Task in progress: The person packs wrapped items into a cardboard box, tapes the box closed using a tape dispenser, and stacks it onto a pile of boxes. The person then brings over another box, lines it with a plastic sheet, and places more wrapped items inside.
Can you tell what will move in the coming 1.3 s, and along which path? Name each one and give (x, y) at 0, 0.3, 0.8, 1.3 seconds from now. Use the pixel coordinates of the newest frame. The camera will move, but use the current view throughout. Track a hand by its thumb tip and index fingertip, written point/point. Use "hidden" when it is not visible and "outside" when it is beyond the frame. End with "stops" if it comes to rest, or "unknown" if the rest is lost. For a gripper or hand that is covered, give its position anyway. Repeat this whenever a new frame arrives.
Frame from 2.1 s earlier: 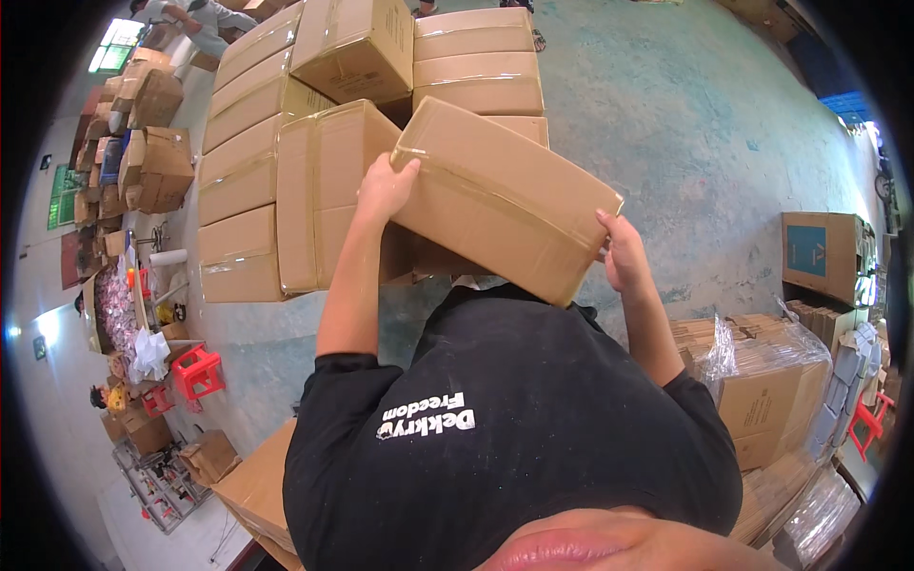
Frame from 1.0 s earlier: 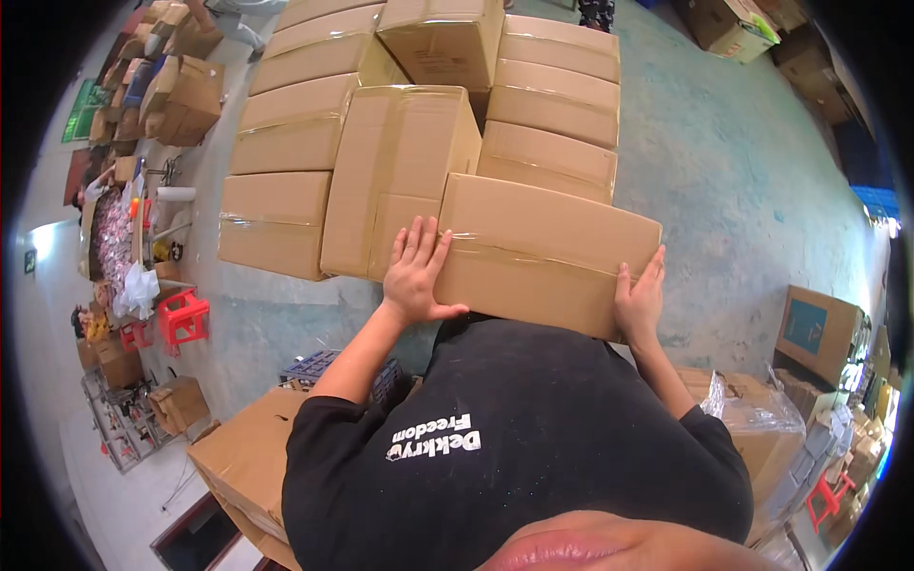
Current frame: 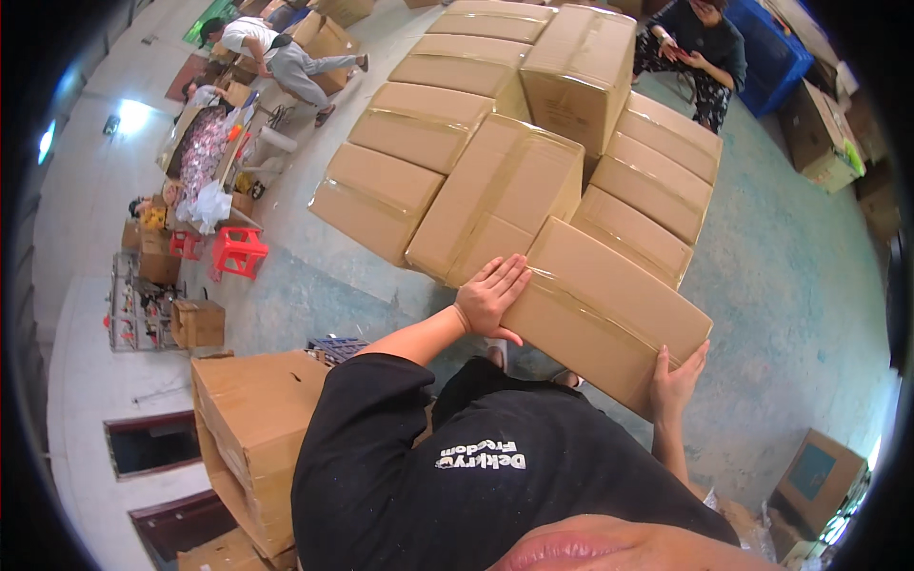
taped cardboard box: (606, 314) (605, 309) (575, 332) hidden
right hand: (666, 349)/(709, 340) (683, 328)/(723, 330) (504, 202)/(561, 174) (351, 148)/(366, 114)

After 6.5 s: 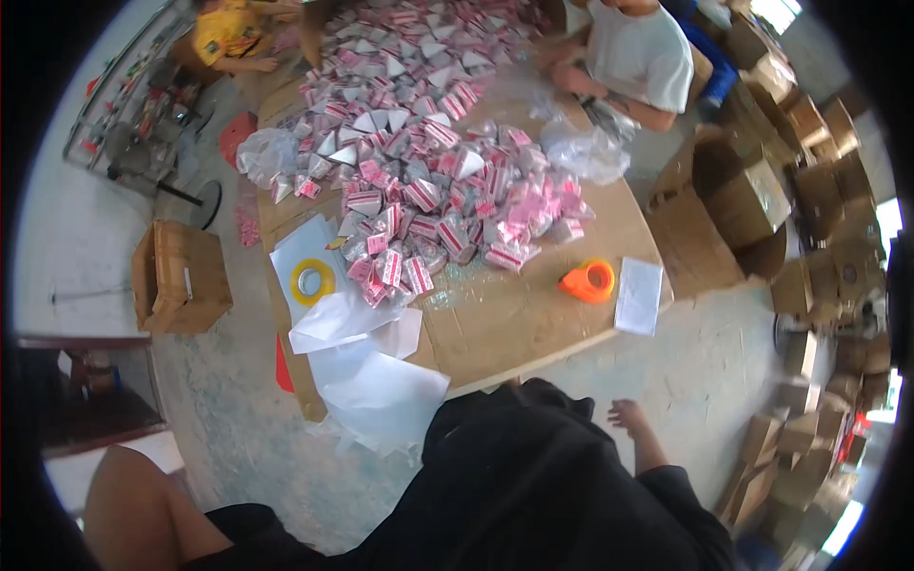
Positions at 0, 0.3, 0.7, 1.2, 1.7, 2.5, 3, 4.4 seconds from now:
right hand: (612, 398)/(610, 403) (620, 441)/(617, 443) (596, 482)/(590, 484) (559, 505)/(550, 502) (580, 488)/(572, 486) (675, 475)/(670, 473) (732, 479)/(727, 479) (797, 434)/(784, 436)

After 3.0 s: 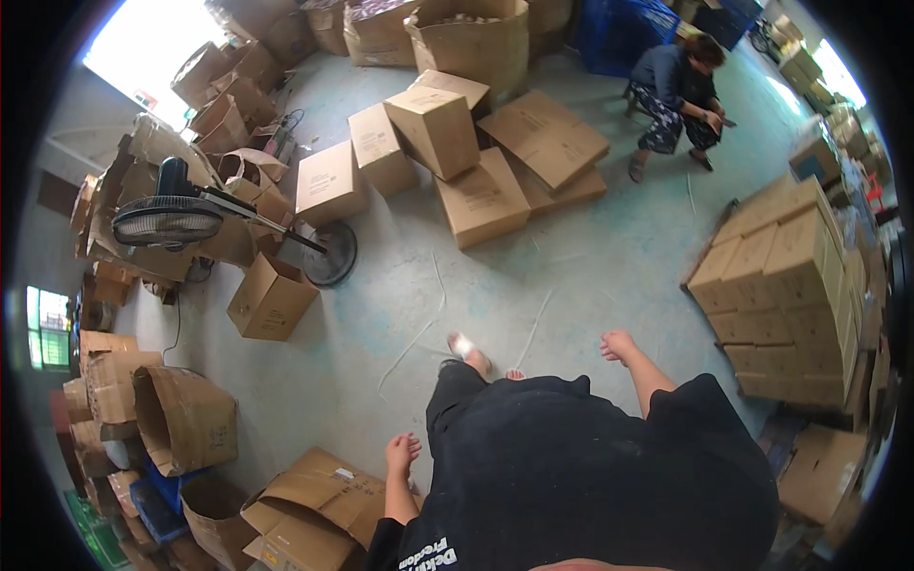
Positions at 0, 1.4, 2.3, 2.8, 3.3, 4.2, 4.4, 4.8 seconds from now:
open cardboard box: (433, 128) (428, 118) (437, 111) (415, 139) (345, 278) (505, 563) outside outside
left hand: (407, 434)/(413, 435) (327, 373)/(338, 379) (370, 344)/(378, 347) (505, 413)/(505, 411) (580, 421)/(580, 415) (584, 442)/(579, 434) (618, 529)/(638, 529) outside
right hand: (599, 336)/(600, 341) (445, 118)/(460, 141) (453, 122)/(457, 133) (446, 130)/(452, 142) (362, 262)/(371, 253) (455, 559)/(455, 549) outside outside

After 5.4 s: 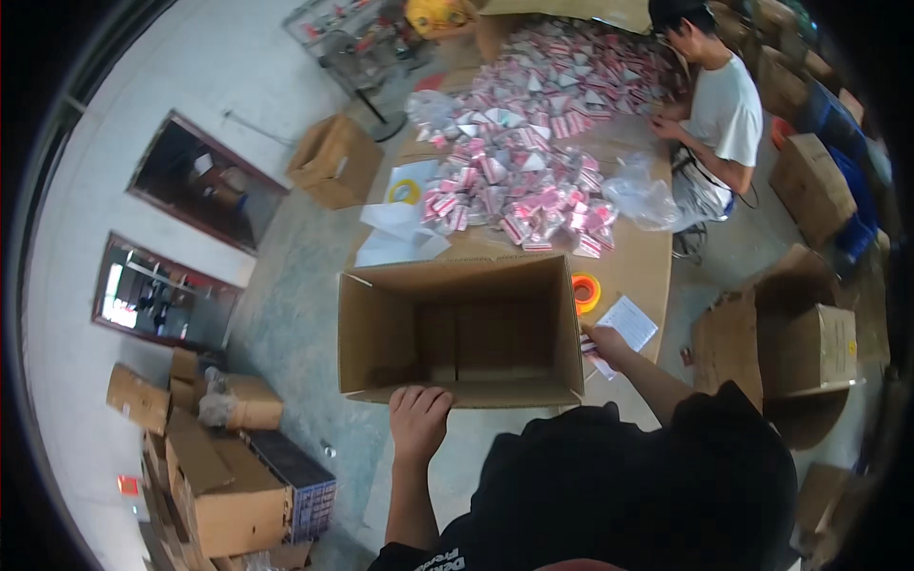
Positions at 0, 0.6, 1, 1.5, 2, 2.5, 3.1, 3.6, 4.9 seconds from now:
open cardboard box: (460, 331) (477, 284) (463, 286) (462, 230) stops
bunch of pink wrapped items: hidden hidden (546, 231) (522, 167) (454, 140) (520, 273) (497, 276) stops
bunch of pink wrapped items: hidden hidden hidden hidden (453, 216) (472, 167) (414, 96) (418, 205) (456, 252)
left hand: (446, 403)/(452, 399) (424, 328)/(441, 319) (412, 321)/(438, 314) (381, 174)/(387, 177) (462, 197)/(462, 187) (451, 164)/(449, 166) (336, 21)/(344, 17) (359, 134)/(366, 122) (360, 184)/(366, 181)
right hand: (585, 329)/(581, 342) (570, 231)/(575, 234) (532, 213)/(543, 203) (526, 139)/(533, 148) (463, 77)/(466, 79) (506, 276)/(512, 279) (500, 267)/(509, 276) (486, 223)/(485, 219) (572, 108)/(581, 107)

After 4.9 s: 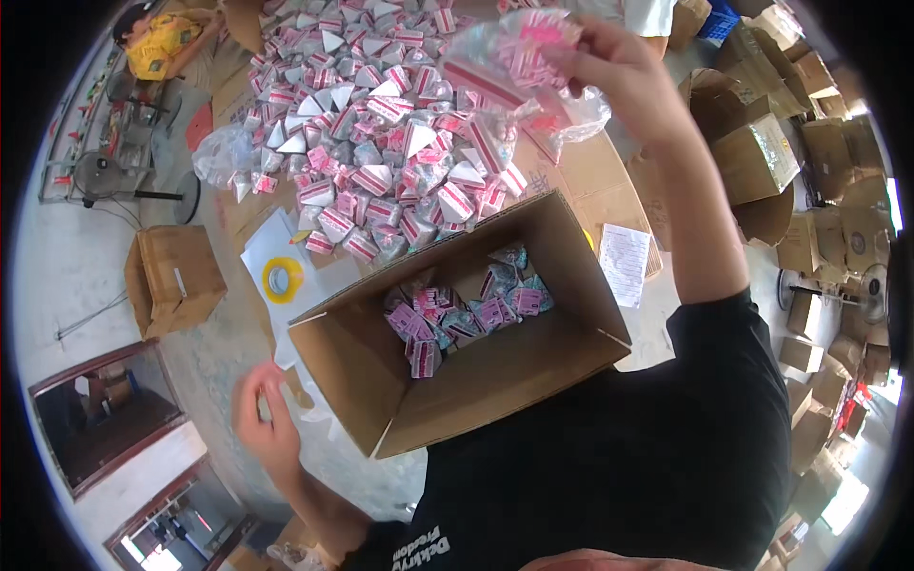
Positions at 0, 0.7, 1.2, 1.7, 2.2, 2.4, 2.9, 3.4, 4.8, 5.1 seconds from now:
bunch of pink wrapped items: (514, 79) (524, 291) (531, 267) (523, 284) (509, 283) (519, 285) (524, 292) stops
bunch of pink wrapped items: hidden (397, 181) (364, 165) (323, 177) (345, 275) (367, 346) (400, 365) (419, 316) (407, 356) (407, 356)
white plastic sheet: hidden hidden hidden hidden hidden hidden hidden hidden (294, 381) (313, 385)
left hand: (274, 377)/(275, 364) (394, 157)/(381, 167) (339, 149)/(352, 155) (189, 161)/(223, 146) unknown
right hand: (553, 58)/(548, 47) (544, 315)/(538, 299) (551, 291)/(551, 280) (534, 285)/(542, 285) (524, 305)/(524, 278) (554, 288)/(553, 269) (568, 322)/(568, 308) (570, 290)/(566, 280) (342, 475)/(326, 448) (336, 463)/(323, 432)

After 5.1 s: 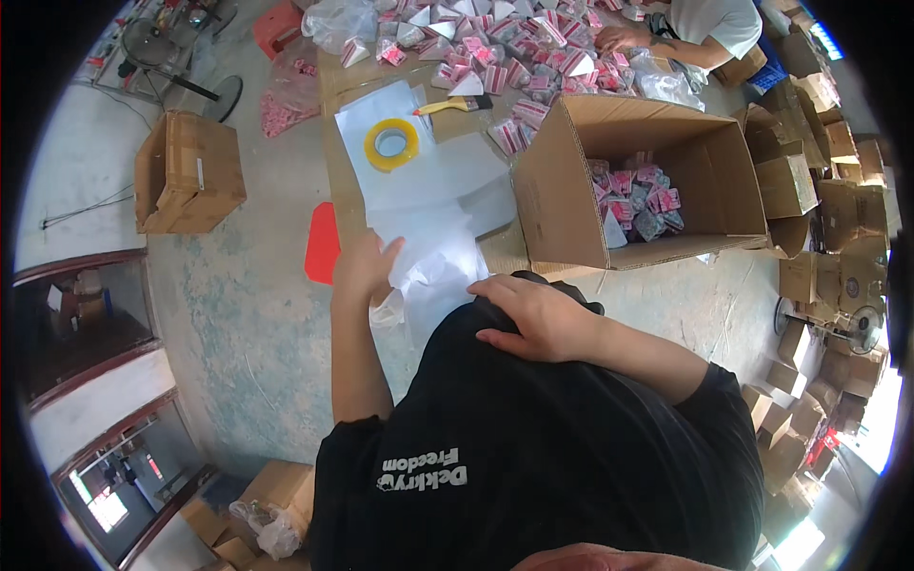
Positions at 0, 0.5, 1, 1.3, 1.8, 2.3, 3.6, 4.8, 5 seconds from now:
white plastic sheet: (428, 254) (424, 182) (447, 145) (495, 204) (717, 245) (667, 247) (725, 378) (689, 436) (688, 454)
left hand: (407, 243)/(390, 250) (390, 188)/(387, 179) (401, 227)/(402, 207) (492, 296)/(503, 276) (466, 193)/(425, 151) (555, 246)/(574, 194) (726, 356)/(713, 343) (722, 436)/(712, 435) (710, 449)/(701, 442)
right hand: (488, 339)/(477, 292) (499, 310)/(499, 275) (483, 296)/(481, 247) (527, 235)/(511, 228) (744, 301)/(725, 246) (717, 276)/(704, 242) (700, 408)/(699, 397) (672, 452)/(676, 438) (689, 485)/(708, 435)

